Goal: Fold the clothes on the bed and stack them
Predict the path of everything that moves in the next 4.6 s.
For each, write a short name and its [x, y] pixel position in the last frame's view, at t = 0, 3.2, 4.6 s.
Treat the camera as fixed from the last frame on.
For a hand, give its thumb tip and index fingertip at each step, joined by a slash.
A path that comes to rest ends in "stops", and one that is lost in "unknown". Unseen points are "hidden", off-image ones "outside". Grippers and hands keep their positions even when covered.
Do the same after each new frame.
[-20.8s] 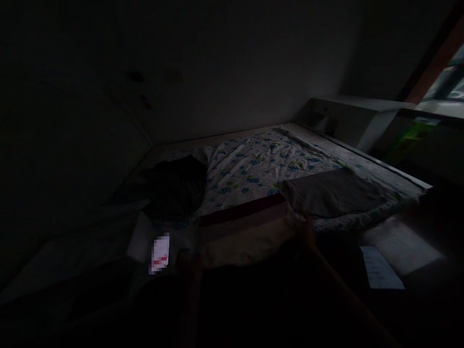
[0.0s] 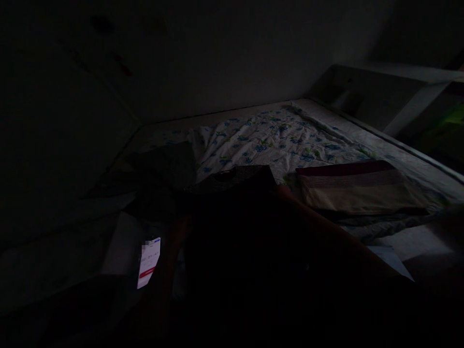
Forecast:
black and dark grey shirt: [232, 217] [244, 213] [244, 207]
left hand: [191, 227]/[193, 224] [198, 216]/[200, 214] [208, 216]/[209, 214]
right hand: [269, 192]/[272, 192] [287, 201]/[286, 194] [282, 210]/[279, 208]

